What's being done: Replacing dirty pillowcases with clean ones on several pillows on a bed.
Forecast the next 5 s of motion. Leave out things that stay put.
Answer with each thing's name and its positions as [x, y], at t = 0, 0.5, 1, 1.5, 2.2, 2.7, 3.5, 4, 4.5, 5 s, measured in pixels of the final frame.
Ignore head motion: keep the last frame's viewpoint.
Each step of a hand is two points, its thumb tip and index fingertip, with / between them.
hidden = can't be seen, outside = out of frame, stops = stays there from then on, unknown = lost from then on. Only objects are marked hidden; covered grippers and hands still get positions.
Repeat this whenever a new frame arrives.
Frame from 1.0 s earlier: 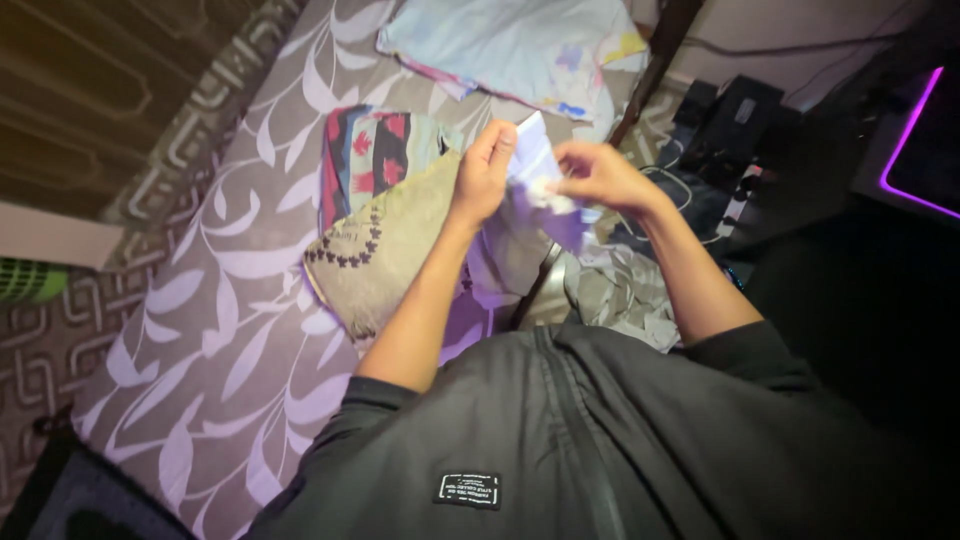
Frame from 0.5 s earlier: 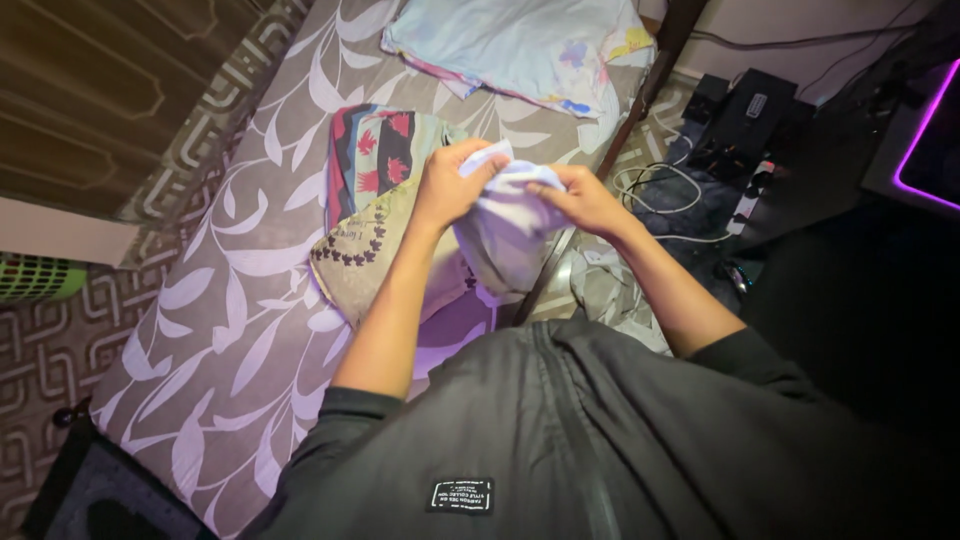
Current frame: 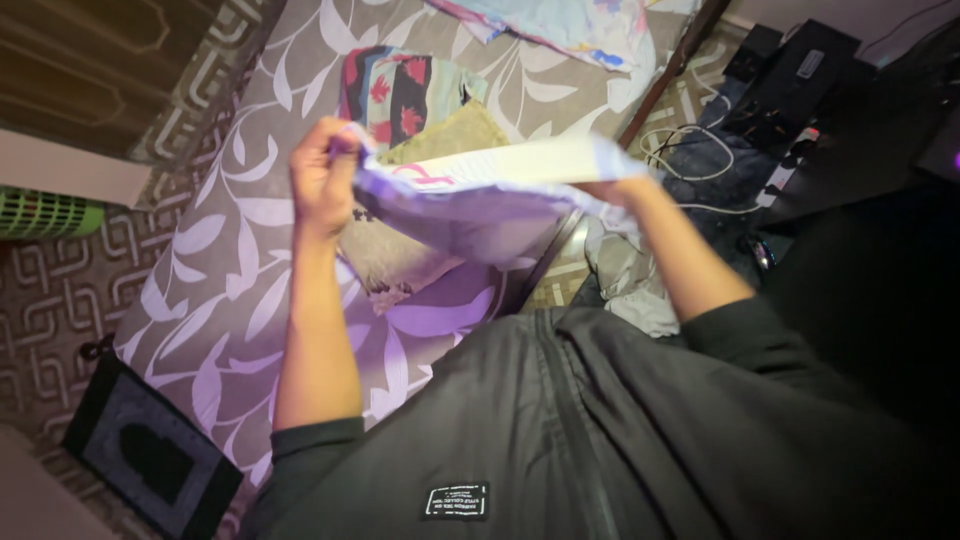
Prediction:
white and lavender pillowcase: [495, 195] [595, 130] [598, 144] [572, 154] [528, 180] [531, 199] [550, 180] [529, 208] [530, 169] [533, 120]
yellow floral pillow: [417, 233] [417, 233] [417, 233] [417, 233] [417, 233] [373, 114] [375, 74] [549, 39] [623, 165] [623, 106]
left hand: [353, 136]/[363, 152] [559, 237]/[527, 187] [600, 240]/[597, 221] [543, 224]/[545, 209] [502, 290]/[505, 272] [523, 317]/[534, 291] [529, 300]/[538, 283] [487, 226]/[477, 228] [523, 108]/[516, 106] [598, 110]/[595, 101]
right hand: [567, 165]/[568, 150] [562, 126]/[561, 114] [578, 191]/[572, 183] [567, 226]/[559, 222] [509, 187]/[510, 183] [484, 191]/[503, 184] [461, 179]/[464, 183] [615, 99]/[601, 87] [646, 213]/[635, 208] [586, 206]/[578, 201]

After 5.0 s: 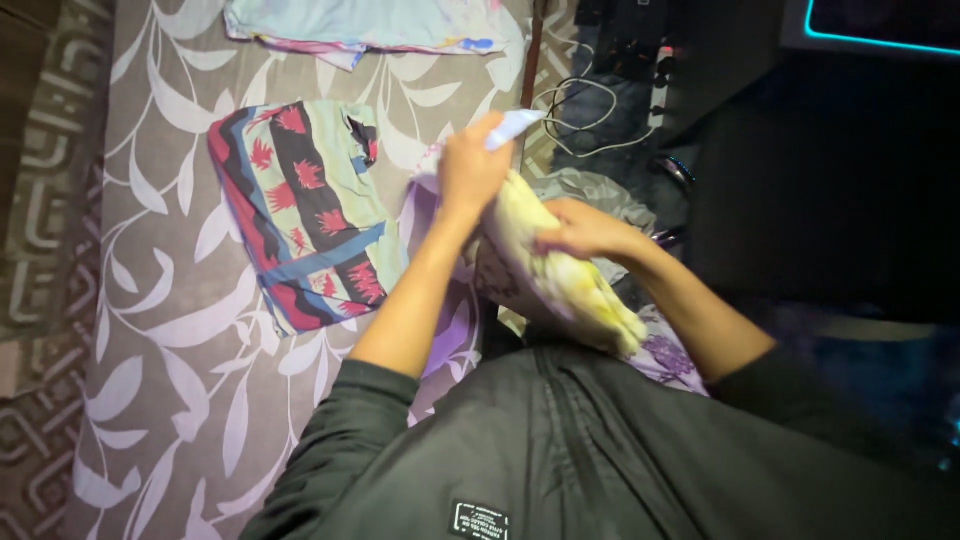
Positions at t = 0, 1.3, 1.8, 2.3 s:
white and lavender pillowcase: [450, 172] [471, 135] [501, 152] [505, 137]
yellow floral pillow: [552, 262] [515, 249] [514, 260] [510, 250]
left hand: [514, 141]/[507, 131] [524, 160]/[508, 144] [593, 248]/[590, 240] [442, 186]/[449, 191]
right hand: [537, 243]/[528, 237] [511, 206]/[517, 181] [529, 186]/[522, 179] [566, 171]/[557, 160]

